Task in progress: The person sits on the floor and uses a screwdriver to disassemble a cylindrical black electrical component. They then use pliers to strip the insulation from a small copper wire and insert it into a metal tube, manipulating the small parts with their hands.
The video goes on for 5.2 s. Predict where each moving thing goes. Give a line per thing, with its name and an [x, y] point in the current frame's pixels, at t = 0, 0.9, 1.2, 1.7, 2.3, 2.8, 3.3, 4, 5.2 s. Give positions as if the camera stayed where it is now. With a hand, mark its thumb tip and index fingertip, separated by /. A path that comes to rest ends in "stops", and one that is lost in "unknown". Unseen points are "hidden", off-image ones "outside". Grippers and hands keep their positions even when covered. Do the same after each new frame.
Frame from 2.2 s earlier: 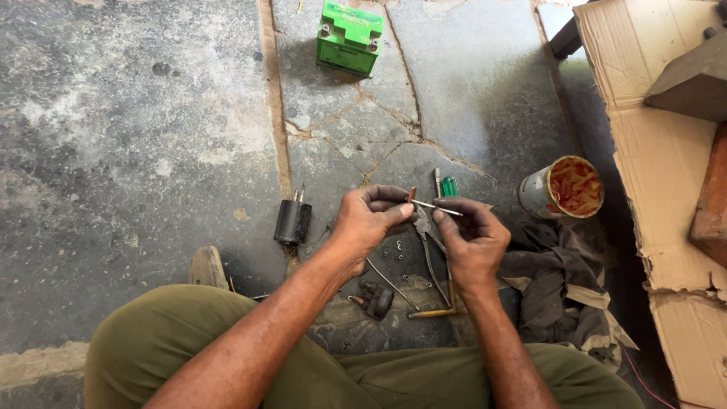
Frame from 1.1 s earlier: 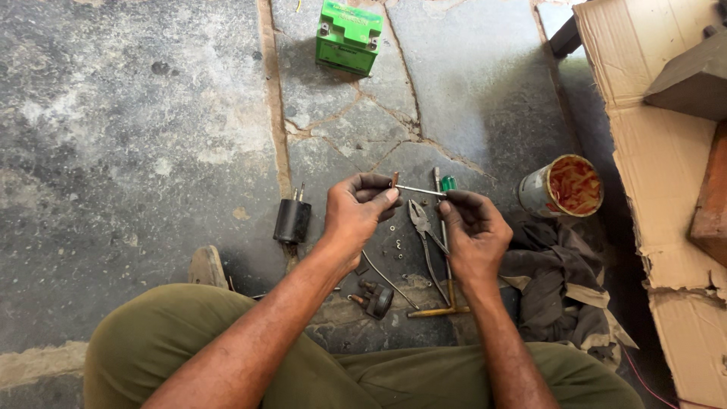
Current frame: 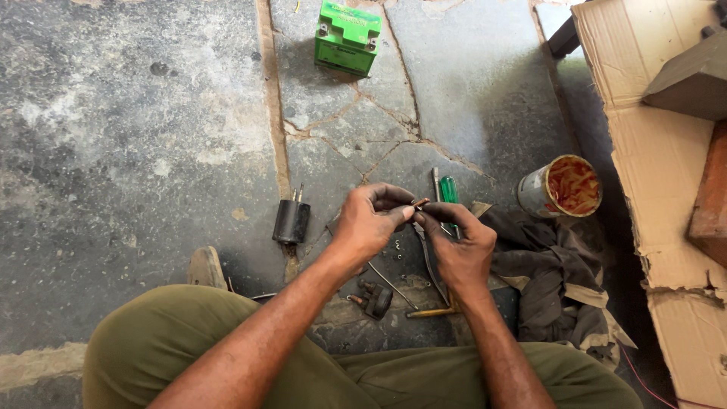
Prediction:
thin metal rod with copper contact plate: [424, 209] [424, 210] [424, 210] [422, 212] [392, 167] [388, 176] [393, 182] [401, 190] [432, 210]
left hand: [410, 210]/[411, 200] [413, 211]/[412, 202] [414, 212]/[416, 203] [414, 213]/[410, 205] [380, 174]/[385, 177] [379, 178]/[384, 183] unknown
right hand: [419, 217]/[425, 205] [423, 216]/[428, 204] [422, 214]/[428, 204] [443, 207]/[428, 208] [410, 245]/[418, 237] [408, 255]/[405, 256] [422, 198]/[421, 194] [441, 210]/[439, 201] [428, 216]/[431, 202]

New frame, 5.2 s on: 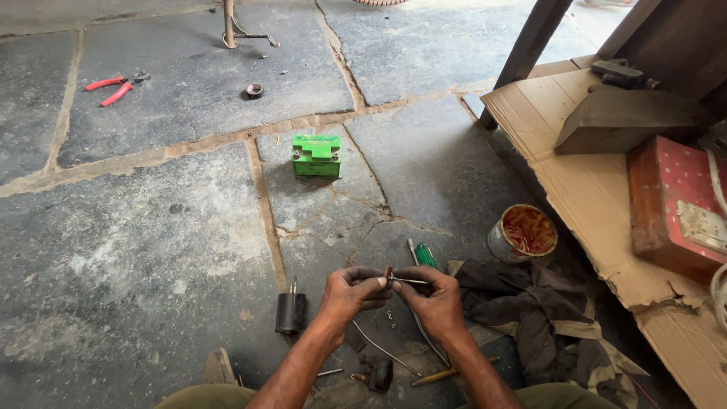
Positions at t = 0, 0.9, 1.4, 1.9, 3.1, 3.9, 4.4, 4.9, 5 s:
thin metal rod with copper contact plate: [399, 279] [400, 280] [397, 281] [393, 279] [376, 263] [375, 266] [374, 266] [379, 269] [380, 269]
left hand: [380, 279]/[382, 278] [385, 282]/[386, 275] [386, 281]/[388, 272] [385, 280]/[389, 273] [368, 263]/[374, 270] [367, 265]/[371, 272] [367, 266]/[372, 272] stops
right hand: [397, 285]/[397, 273] [398, 285]/[400, 274] [395, 286]/[396, 274] [395, 286]/[392, 273] [391, 315]/[380, 305] [386, 322]/[386, 306] [391, 307]/[386, 293] [380, 319]/[380, 307] [380, 320]/[382, 307]

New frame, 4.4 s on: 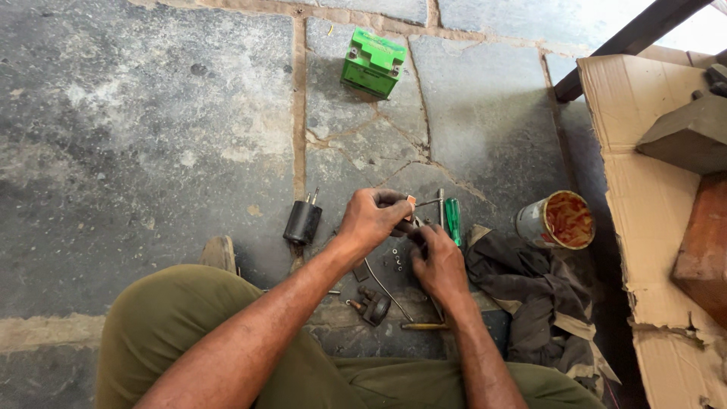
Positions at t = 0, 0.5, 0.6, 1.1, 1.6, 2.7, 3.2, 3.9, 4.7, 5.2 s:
right hand: [412, 250]/[412, 236] [398, 259]/[401, 247] [397, 260]/[403, 248] [395, 264]/[398, 246] [453, 220]/[456, 207] [468, 213]/[465, 199] [416, 266]/[409, 253] [400, 263]/[400, 254] [454, 220]/[459, 217] [445, 222]/[452, 213]

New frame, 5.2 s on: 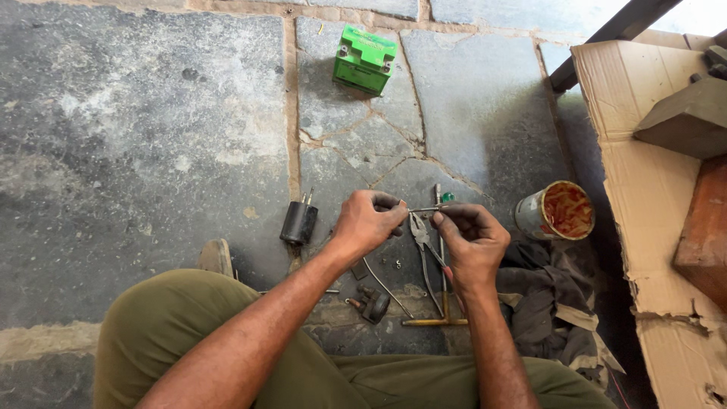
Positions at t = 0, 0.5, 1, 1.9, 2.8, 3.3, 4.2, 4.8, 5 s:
left hand: [405, 207]/[400, 211] [407, 207]/[400, 209] [407, 207]/[402, 212] [410, 208]/[405, 211] [414, 213]/[415, 204] [417, 212]/[417, 206] [410, 199]/[411, 208] [402, 194]/[405, 202] [403, 195]/[404, 207]
right hand: [438, 217]/[445, 209] [438, 218]/[443, 207] [438, 217]/[443, 207] [438, 217]/[444, 206] [424, 221]/[428, 212] [426, 221]/[427, 209] [405, 266]/[400, 253] [405, 257]/[405, 242] [424, 229]/[430, 220]

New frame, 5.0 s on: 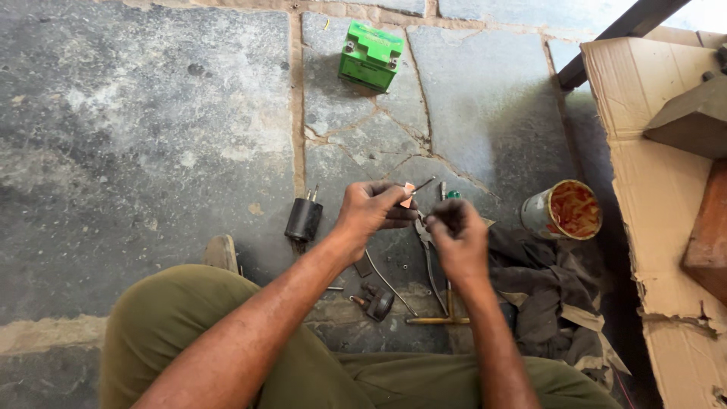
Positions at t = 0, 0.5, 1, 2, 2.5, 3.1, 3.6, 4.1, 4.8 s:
thin metal rod with copper contact plate: [413, 191] [428, 208] [431, 208] [432, 208] [429, 208] [429, 208] [427, 214] [420, 218] [427, 214]
left hand: [407, 189]/[408, 200] [417, 204]/[422, 209] [420, 208]/[424, 189] [423, 210]/[428, 204] [420, 207]/[427, 202] [421, 206]/[426, 205] [419, 212]/[420, 212] [417, 212]/[416, 215] [419, 207]/[421, 209]
right hand: [428, 222]/[434, 213] [435, 214]/[446, 209] [438, 214]/[445, 209] [437, 216]/[448, 206] [432, 214]/[436, 207] [433, 216]/[433, 208] [430, 222]/[429, 212] [426, 224]/[426, 216] [425, 223]/[431, 209]

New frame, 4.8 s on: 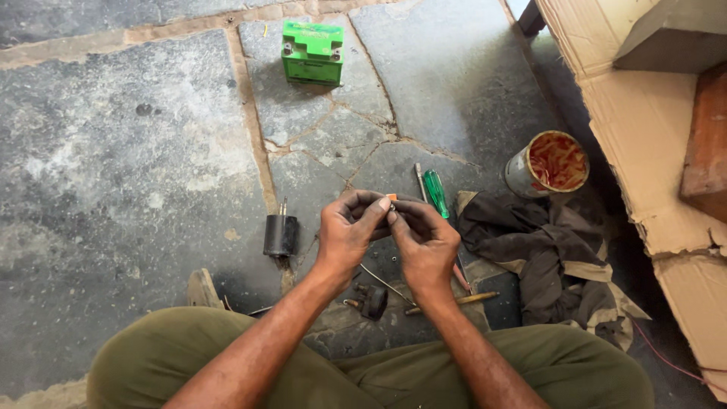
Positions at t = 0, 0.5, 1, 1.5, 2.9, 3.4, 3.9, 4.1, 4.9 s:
thin metal rod with copper contact plate: [392, 206] [396, 203] [397, 201] [395, 201] [401, 204] [398, 213] [395, 226] [398, 228] [400, 230]
left hand: [382, 201]/[387, 201] [385, 200]/[389, 200] [386, 198]/[391, 203] [386, 197]/[393, 201] [390, 205]/[395, 204] [388, 212]/[391, 212] [386, 223]/[389, 223] [388, 226]/[390, 215] [390, 226]/[398, 220]
right hand: [392, 215]/[395, 199] [400, 205]/[398, 194] [403, 203]/[402, 193] [401, 205]/[403, 192] [408, 210]/[403, 200] [404, 217]/[397, 207] [401, 228]/[394, 222] [405, 228]/[396, 222] [406, 232]/[400, 225]

